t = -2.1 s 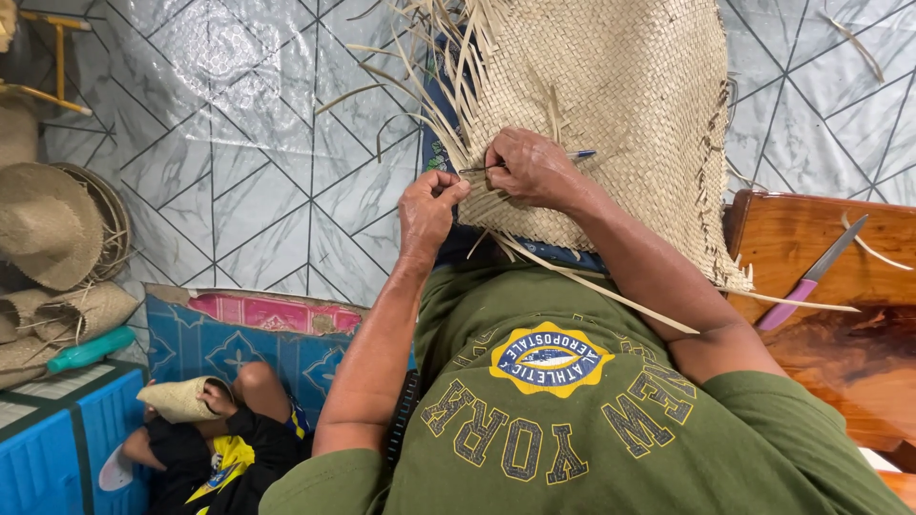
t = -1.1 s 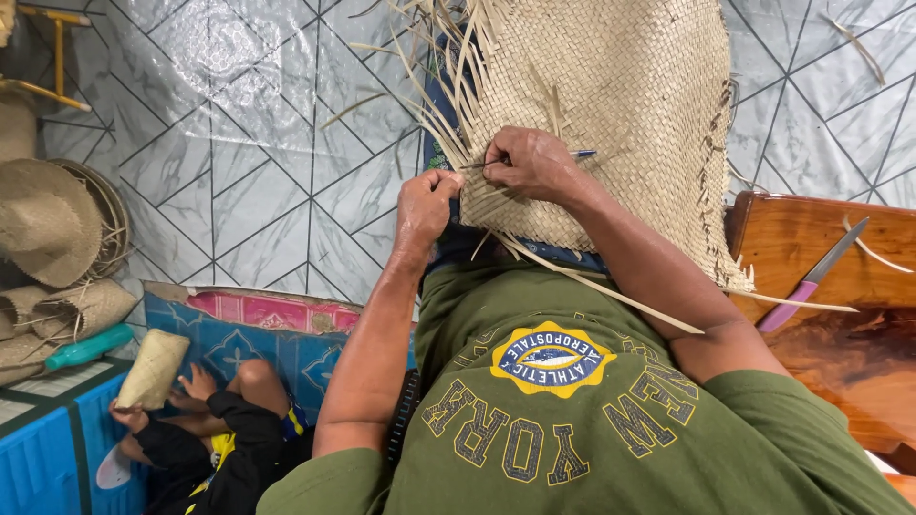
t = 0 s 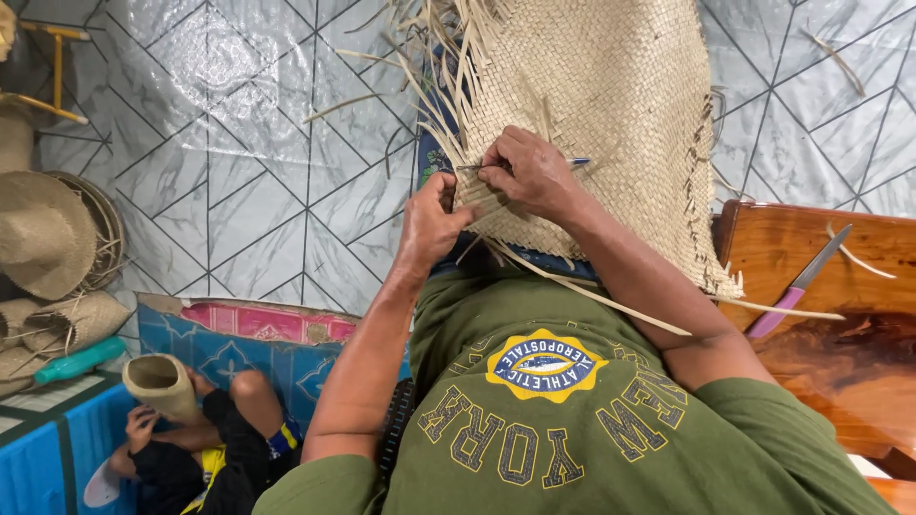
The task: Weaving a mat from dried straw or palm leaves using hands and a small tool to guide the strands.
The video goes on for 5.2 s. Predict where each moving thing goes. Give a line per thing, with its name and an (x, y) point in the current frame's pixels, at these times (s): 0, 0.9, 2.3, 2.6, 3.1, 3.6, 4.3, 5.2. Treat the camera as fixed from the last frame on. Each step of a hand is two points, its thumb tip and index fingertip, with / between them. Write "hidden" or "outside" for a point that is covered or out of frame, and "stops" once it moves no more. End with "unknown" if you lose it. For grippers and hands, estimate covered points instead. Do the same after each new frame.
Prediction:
woven straw mat: (590, 122) (584, 145) (570, 133) (571, 131) (571, 128) (573, 130) (571, 131) (579, 148)
thin blue-tipped weaving tool: (574, 162) (588, 190) (550, 167) (552, 163) (553, 161) (556, 164) (565, 160) (610, 216)
left hand: (478, 213)/(462, 192) (480, 185)/(465, 161) (441, 173)/(436, 170) (436, 174)/(451, 173) (445, 190)/(446, 189) (458, 205)/(446, 192) (443, 174)/(449, 192) (457, 210)/(437, 200)
right hand: (484, 174)/(493, 168) (503, 199)/(505, 184) (468, 188)/(476, 182) (470, 183)/(477, 176) (472, 185)/(476, 179) (473, 184)/(479, 174) (487, 173)/(493, 166) (515, 262)/(516, 236)

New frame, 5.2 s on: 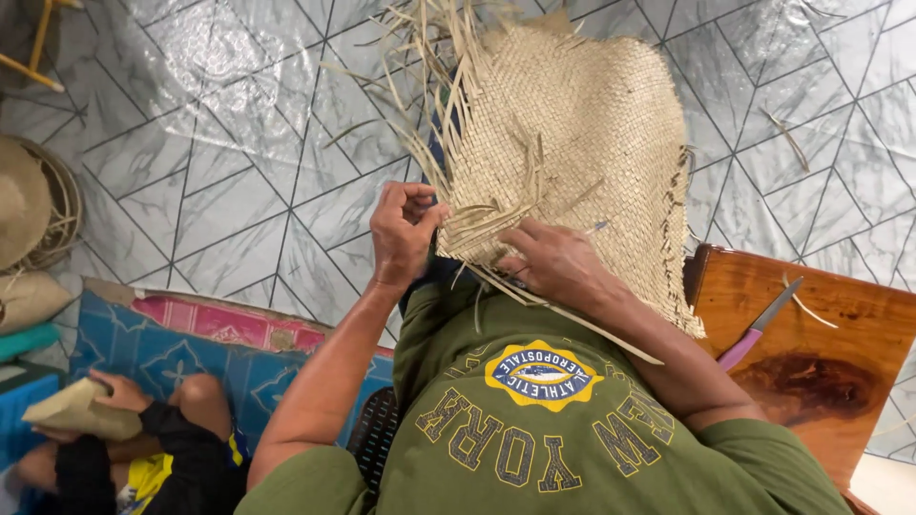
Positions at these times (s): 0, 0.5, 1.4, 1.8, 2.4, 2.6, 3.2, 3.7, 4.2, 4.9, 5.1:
woven straw mat: (572, 160) (571, 193) (561, 191) (558, 180) (556, 174) (556, 181) (562, 180) (568, 179) (555, 176) (546, 166) (546, 161)
thin blue-tipped weaving tool: (594, 227) (782, 440) hidden hidden hidden (617, 175) (517, 189) (517, 191) (642, 257) hidden hidden
knife with pink handle: (759, 326) (757, 347) (714, 235) (482, 227) (512, 179) (683, 97) (498, 230) (501, 235) (718, 223) (763, 310) (761, 310)
left hand: (448, 205)/(430, 192) (446, 209)/(432, 183) (469, 197)/(468, 192) (472, 200)/(472, 198) (475, 207)/(470, 202) (467, 207)/(462, 200) (478, 202)/(476, 202) (486, 211)/(481, 214) (446, 206)/(435, 195) (430, 211)/(431, 204) (436, 213)/(426, 198)
right hand: (499, 262)/(503, 238) (754, 342)/(791, 363) (699, 226)/(709, 186) (497, 227)/(480, 179) (518, 183)/(502, 160) (707, 100)/(696, 56) (493, 191)/(486, 212) (488, 197)/(489, 222) (762, 172)/(723, 184) (756, 312)/(772, 312) (756, 309)/(769, 312)

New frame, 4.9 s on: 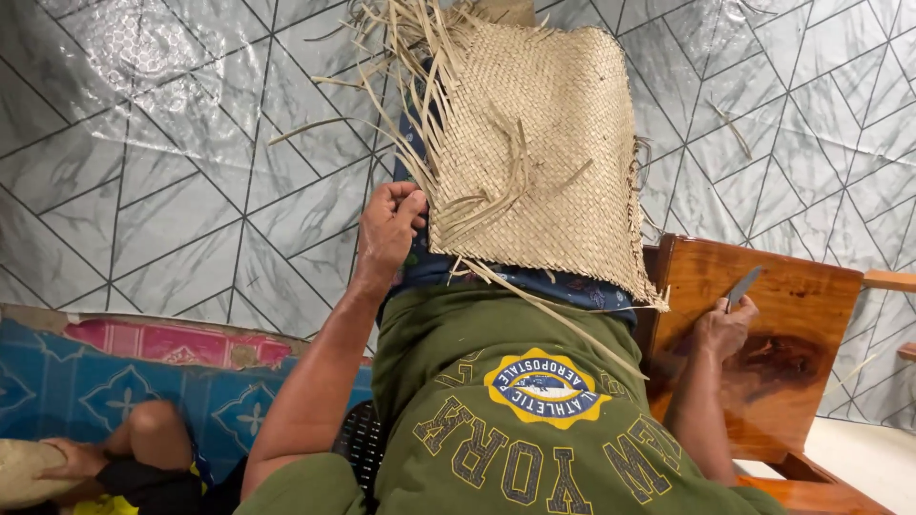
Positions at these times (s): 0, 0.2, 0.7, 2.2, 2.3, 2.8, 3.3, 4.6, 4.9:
woven straw mat: (535, 153) (536, 148) (540, 153) (541, 142) (547, 143) (565, 144) (573, 142) (584, 147) (588, 146)
thin blue-tipped weaving tool: hidden hidden hidden (530, 140) (529, 144) (537, 166) stops
knife with pink handle: (734, 298) (733, 297) (717, 320) stops
left hand: (417, 199)/(417, 193) (423, 201)/(412, 187) (436, 216)/(432, 186) (439, 208)/(432, 185) (438, 203)/(427, 184) (441, 166)/(420, 163) (415, 166)/(405, 162) (429, 182)/(409, 183) (433, 190)/(418, 188)
right hand: (727, 300)/(741, 300) (727, 297)/(739, 300) (745, 213)/(736, 215) (462, 188)/(466, 193) (461, 187)/(460, 189) (456, 180)/(455, 179) stops

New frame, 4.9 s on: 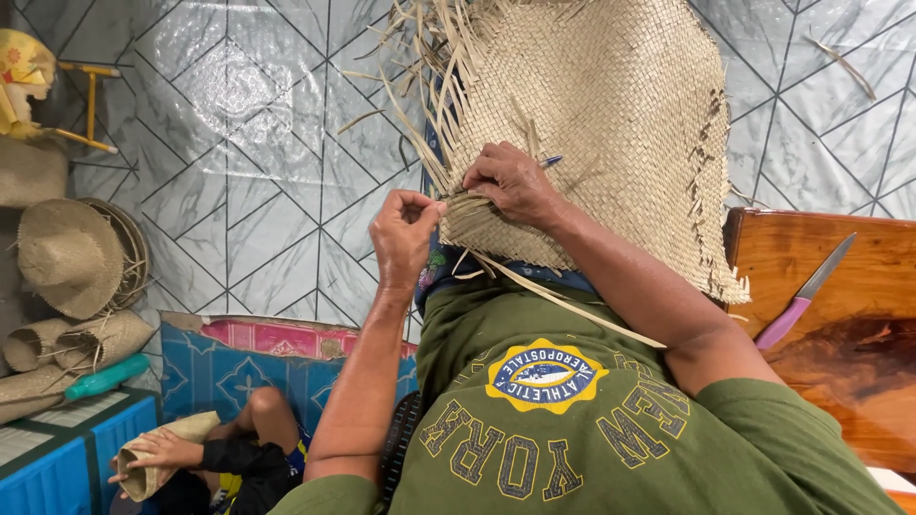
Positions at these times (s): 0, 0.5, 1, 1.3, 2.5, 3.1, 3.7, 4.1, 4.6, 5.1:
thin blue-tipped weaving tool: (548, 163) (548, 163) (549, 165) (549, 165) (550, 165) (562, 172) (574, 154) (574, 162) (599, 161) (552, 169)
left hand: (442, 206)/(429, 208) (445, 211)/(441, 209) (439, 212)/(437, 207) (437, 208)/(435, 204) (448, 206)/(442, 203) (453, 221)/(451, 202) (455, 226)/(453, 198) (448, 204)/(443, 190) (461, 210)/(443, 197) (460, 210)/(445, 198)
right hand: (469, 191)/(470, 188) (470, 190)/(469, 187) (471, 191)/(470, 189) (472, 188)/(470, 188) (483, 194)/(474, 189) (485, 206)/(485, 208) (498, 191)/(495, 197) (505, 191)/(498, 194) (530, 157)/(524, 158) (472, 196)/(484, 191)

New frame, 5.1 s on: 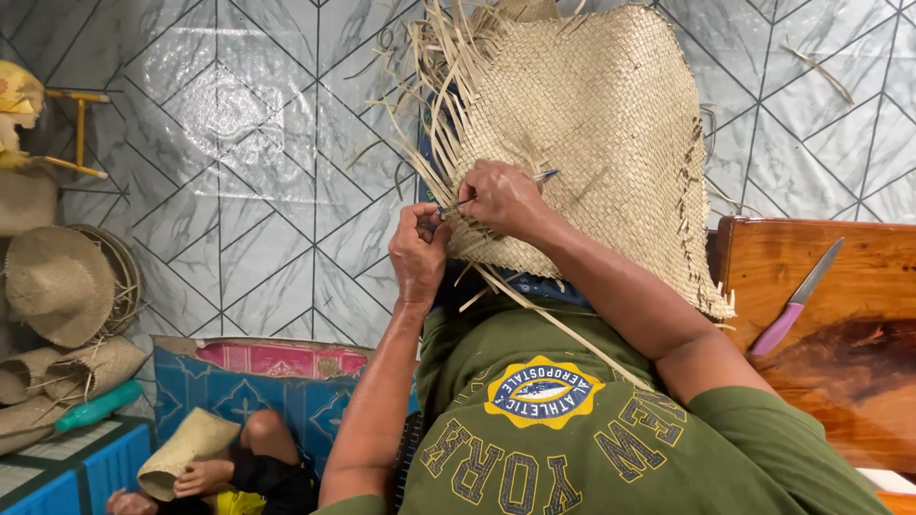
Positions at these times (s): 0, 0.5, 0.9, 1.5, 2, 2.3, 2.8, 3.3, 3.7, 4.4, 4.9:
left hand: (451, 223)/(435, 211) (456, 217)/(440, 210) (455, 219)/(443, 215) (441, 207)/(440, 211) (446, 210)/(442, 203) (447, 213)/(441, 206) (445, 212)/(443, 206) (445, 200)/(441, 205) (447, 221)/(443, 209) (445, 208)/(443, 208) (448, 207)/(443, 211)
right hand: (462, 208)/(473, 202) (460, 207)/(477, 203) (466, 200)/(482, 197) (476, 186)/(489, 187) (465, 198)/(473, 194) (466, 198)/(475, 196) (468, 199)/(475, 197) (466, 200)/(474, 196) (466, 198)/(474, 194) stops

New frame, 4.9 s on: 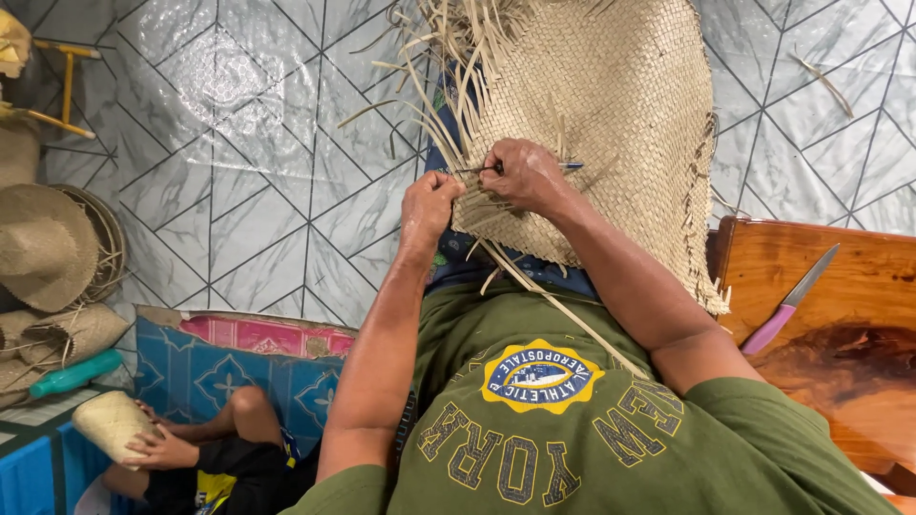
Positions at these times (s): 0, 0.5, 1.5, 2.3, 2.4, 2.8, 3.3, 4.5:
woven straw mat: (594, 126) (596, 125) (582, 151) (588, 167) (587, 168) (590, 181) (577, 155) (720, 70)
thin blue-tipped weaving tool: (565, 166) (563, 163) (557, 174) (548, 184) (549, 184) (577, 198) (671, 229) (885, 212)
left hand: (461, 188)/(455, 192) (457, 185)/(457, 190) (456, 200)/(448, 202) (442, 197)/(436, 207) (444, 198)/(437, 206) (437, 198)/(435, 209) (505, 165)/(506, 180) (642, 89)/(663, 57)
right hand: (483, 177)/(494, 174) (482, 176)/(491, 172) (469, 189)/(475, 176) (463, 195)/(470, 193) (464, 196)/(470, 193) (471, 194)/(488, 178) (570, 232)/(551, 212) (701, 161)/(717, 141)

